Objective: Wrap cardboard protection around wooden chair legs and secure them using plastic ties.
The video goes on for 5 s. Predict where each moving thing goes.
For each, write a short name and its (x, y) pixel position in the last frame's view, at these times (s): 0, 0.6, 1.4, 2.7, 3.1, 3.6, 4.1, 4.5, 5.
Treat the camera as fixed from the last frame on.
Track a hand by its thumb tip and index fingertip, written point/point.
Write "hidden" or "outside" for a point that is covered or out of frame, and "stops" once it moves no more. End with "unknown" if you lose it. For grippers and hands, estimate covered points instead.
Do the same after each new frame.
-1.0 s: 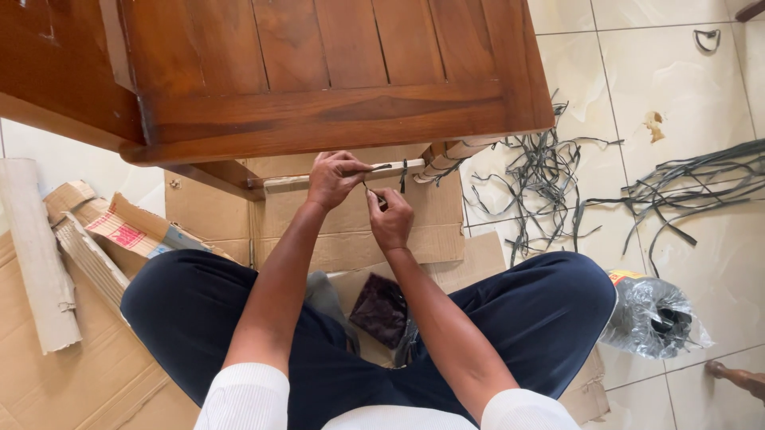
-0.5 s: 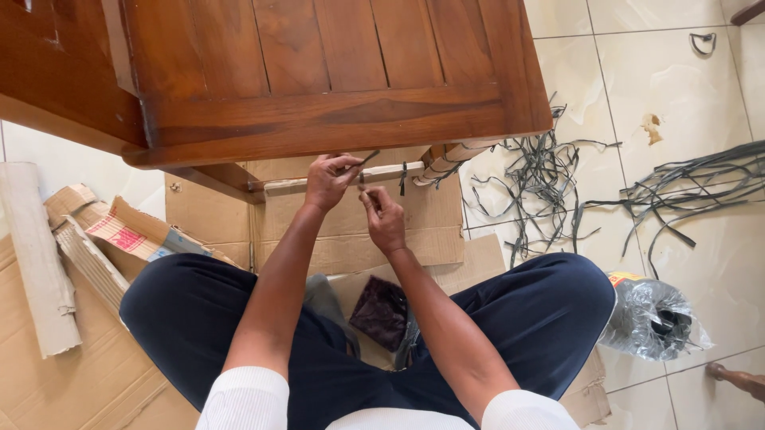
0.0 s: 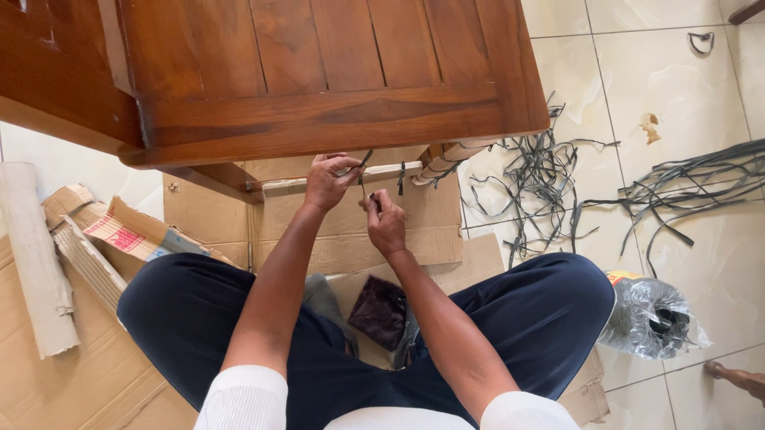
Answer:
left hand: (361, 170)/(359, 163) (363, 179)/(364, 173) (361, 173)/(362, 169) (351, 159)/(346, 159) (350, 157)/(346, 156) (348, 153)/(342, 151) (350, 154)/(346, 158) (353, 162)/(352, 161) (354, 165)/(354, 163)
right hand: (367, 198)/(369, 202) (368, 179)/(370, 175) (368, 175)/(368, 173) (367, 179)/(366, 183) (365, 184)/(363, 189) (363, 189)/(362, 193) (365, 190)/(363, 193) (376, 182)/(372, 180) (359, 174)/(357, 170)

